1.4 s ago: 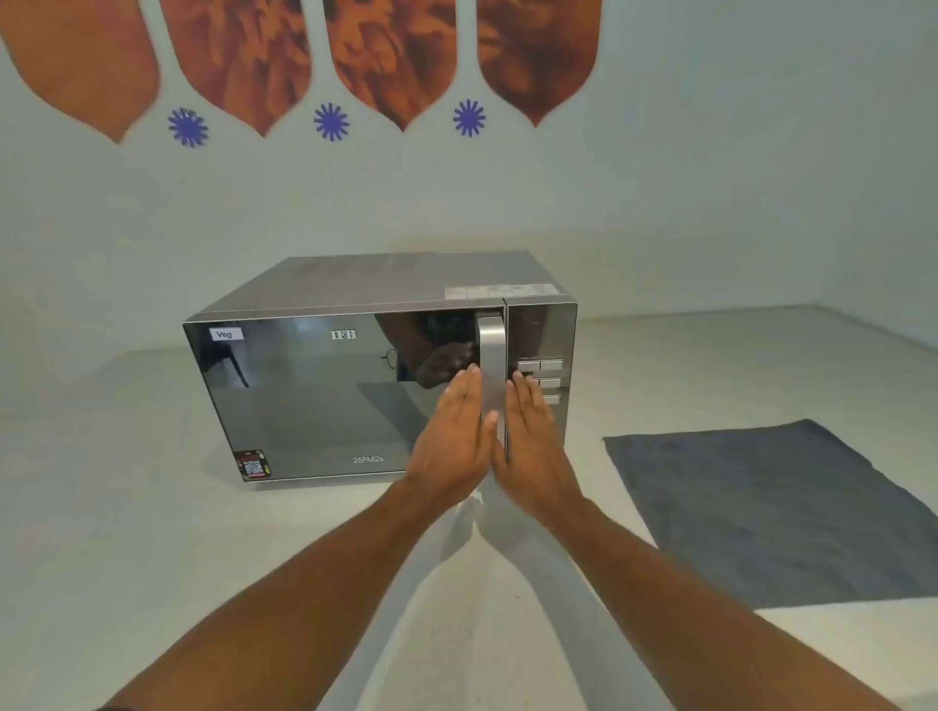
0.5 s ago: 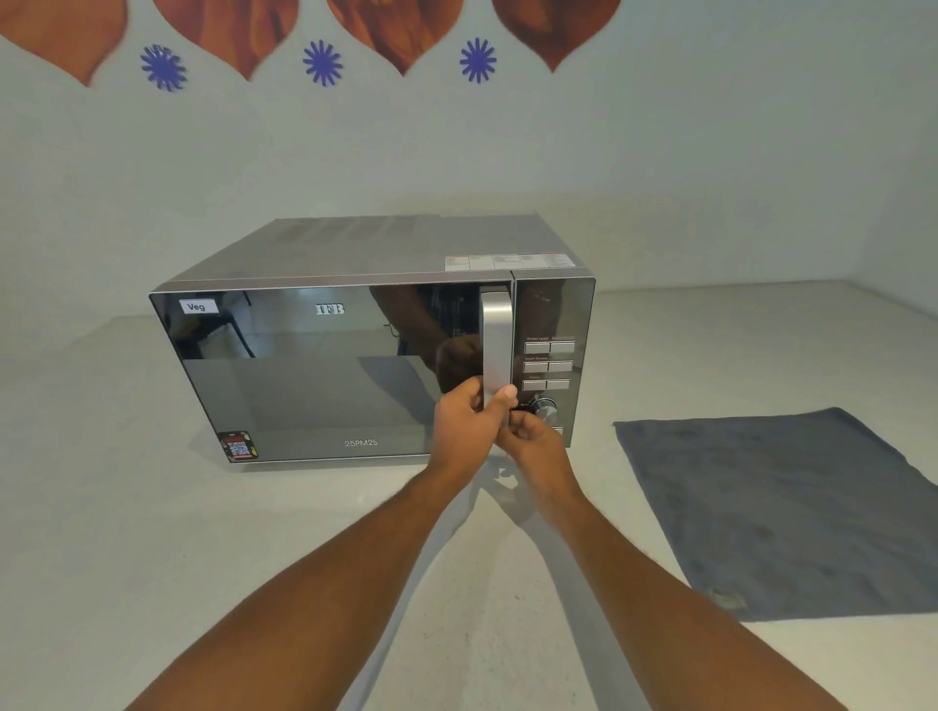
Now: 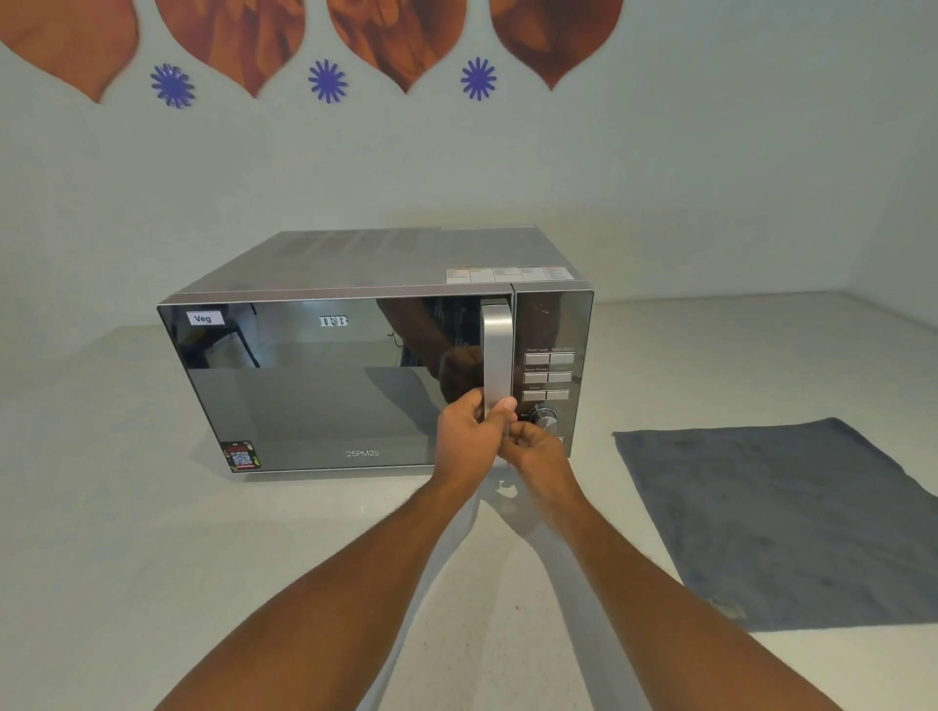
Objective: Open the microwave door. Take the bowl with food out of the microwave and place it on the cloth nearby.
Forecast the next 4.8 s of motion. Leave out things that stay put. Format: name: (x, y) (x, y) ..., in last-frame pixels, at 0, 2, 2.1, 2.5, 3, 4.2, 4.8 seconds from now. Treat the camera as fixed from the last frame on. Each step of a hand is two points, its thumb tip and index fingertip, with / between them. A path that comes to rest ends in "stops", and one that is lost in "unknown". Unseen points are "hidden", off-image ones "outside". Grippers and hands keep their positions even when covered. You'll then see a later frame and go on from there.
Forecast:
mirrored microwave door with silver handle: (347, 384) (234, 499) (211, 505) (133, 530) (85, 509) stops
glass bowl of orange food: hidden (376, 366) (376, 366) (376, 366) (376, 366) (381, 364) (447, 471)
left hand: (507, 397)/(502, 400) (427, 634)/(381, 514) (395, 614)/(329, 510) (312, 504)/(227, 463) (361, 387)/(350, 370) (346, 356)/(359, 355) (406, 471)/(422, 440)

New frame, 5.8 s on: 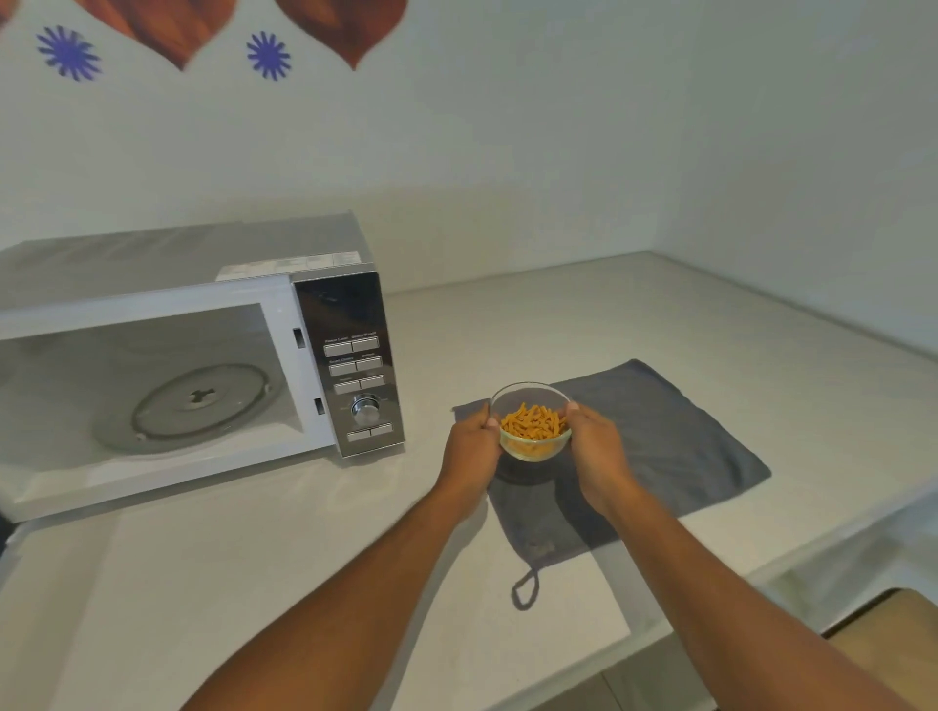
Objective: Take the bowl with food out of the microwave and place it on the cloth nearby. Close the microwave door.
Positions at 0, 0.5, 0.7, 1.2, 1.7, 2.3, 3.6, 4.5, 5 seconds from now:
mirrored microwave door with silver handle: (4, 532) (4, 532) (4, 532) (4, 532) (4, 532) outside (26, 486) (114, 418) (122, 416)
left hand: (492, 422)/(519, 415) (500, 430)/(515, 437) (473, 433)/(472, 419) (253, 525)/(258, 497) outside outside (200, 518)/(194, 515) (286, 389)/(286, 371) (293, 378)/(291, 365)
right hand: (571, 411)/(547, 423) (577, 413)/(564, 418) (559, 404)/(554, 392) (295, 517)/(280, 507) outside outside (319, 530)/(278, 505) (313, 451)/(302, 442) (317, 438)/(317, 427)

